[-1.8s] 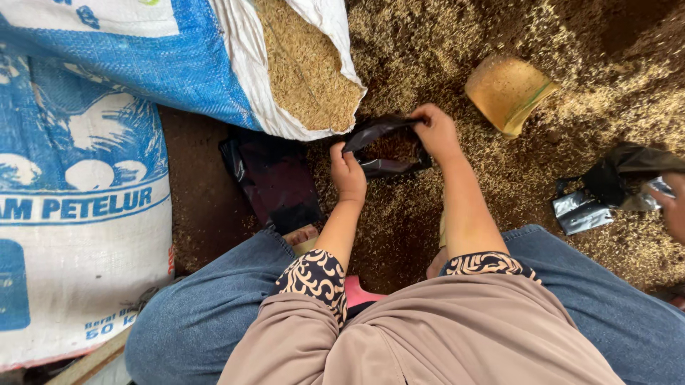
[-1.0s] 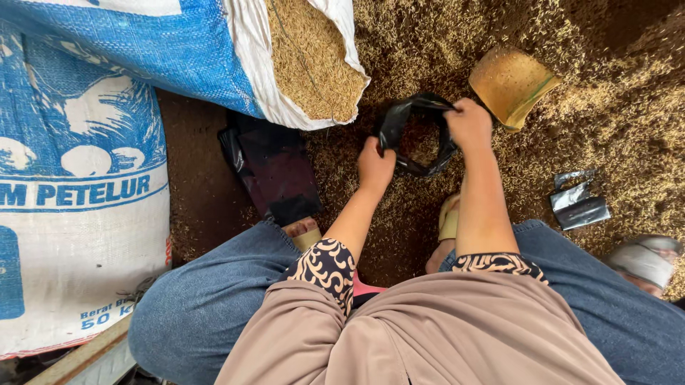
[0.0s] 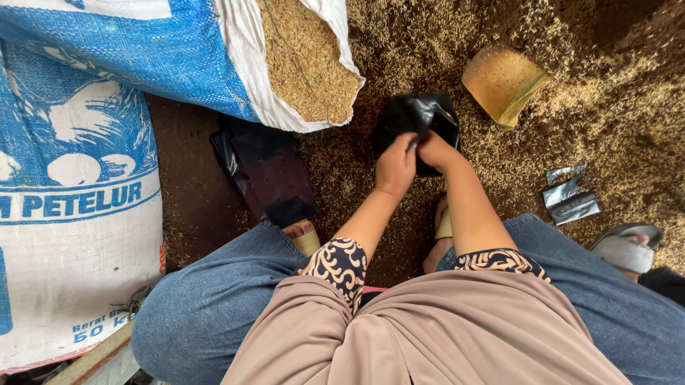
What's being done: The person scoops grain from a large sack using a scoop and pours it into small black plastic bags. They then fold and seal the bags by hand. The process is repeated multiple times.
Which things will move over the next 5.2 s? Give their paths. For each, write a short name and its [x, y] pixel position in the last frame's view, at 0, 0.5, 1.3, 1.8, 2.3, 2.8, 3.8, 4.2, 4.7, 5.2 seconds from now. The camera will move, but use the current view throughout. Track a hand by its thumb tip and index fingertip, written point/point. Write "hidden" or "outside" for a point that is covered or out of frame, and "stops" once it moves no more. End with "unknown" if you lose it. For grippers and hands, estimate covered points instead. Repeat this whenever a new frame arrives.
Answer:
small black plastic bag: [416, 124] [420, 118] [406, 128] [401, 126] [424, 128] [417, 124] [424, 134] [416, 113] [426, 110] [429, 125]
left hand: [414, 146]/[415, 134] [421, 132]/[424, 121] [391, 142]/[385, 136] [402, 150]/[399, 146] [431, 154]/[426, 152] [416, 142]/[412, 141] [407, 162]/[402, 173] [401, 132]/[377, 96] [412, 113]/[409, 108] [440, 147]/[441, 144]
right hand: [410, 142]/[405, 142] [412, 133]/[414, 130] [403, 149]/[397, 147] [392, 136]/[389, 126] [423, 145]/[418, 133] [410, 138]/[411, 124] [436, 106]/[433, 94] [436, 98]/[454, 75] [420, 144]/[414, 144] [412, 162]/[413, 158]

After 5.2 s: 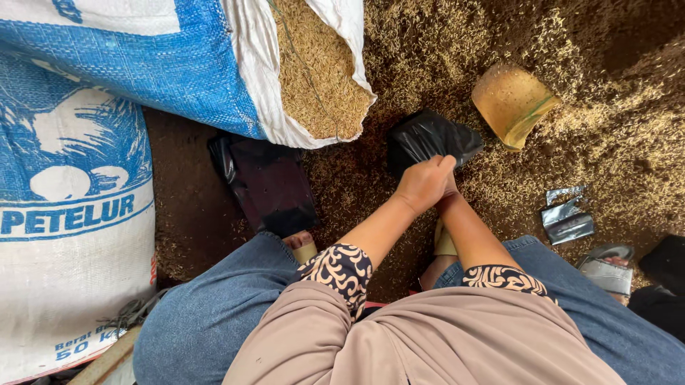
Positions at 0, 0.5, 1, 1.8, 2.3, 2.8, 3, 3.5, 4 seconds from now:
small black plastic bag: [432, 142] [429, 145] [419, 160] [412, 180] [412, 180] [412, 180] [412, 180] [412, 171] [401, 196]
yellow plastic scoop: [513, 104] [513, 104] [513, 104] [518, 111] [464, 91] [454, 104] [460, 103] [494, 119] [433, 156]
left hand: [445, 170]/[445, 167] [423, 125]/[418, 127] [393, 155]/[382, 160] [378, 128]/[379, 127] [372, 113]/[358, 113] [432, 99]/[427, 80] [399, 90]/[395, 81] [405, 175]/[395, 141] [394, 149]/[386, 148]
right hand: [412, 175]/[413, 171] [433, 146]/[445, 141] [448, 155]/[448, 151] [520, 127]/[534, 136] [497, 114]/[505, 77] [464, 125]/[480, 99] [468, 116]/[490, 95] [529, 137]/[525, 125] [454, 178]/[469, 160]

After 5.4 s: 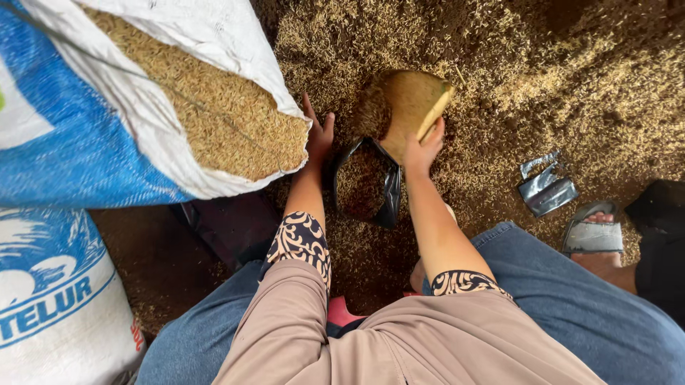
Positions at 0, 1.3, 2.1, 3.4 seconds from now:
small black plastic bag: [366, 182] [350, 186] [361, 188] [448, 141]
yellow plastic scoop: [410, 111] [386, 163] [385, 91] [385, 91]
left hand: [331, 115]/[301, 94] [330, 158]/[324, 149] [342, 194]/[336, 196] [349, 179]/[351, 178]
right hand: [409, 139]/[441, 118] [394, 195]/[434, 157] [382, 212]/[401, 181] [516, 146]/[502, 140]

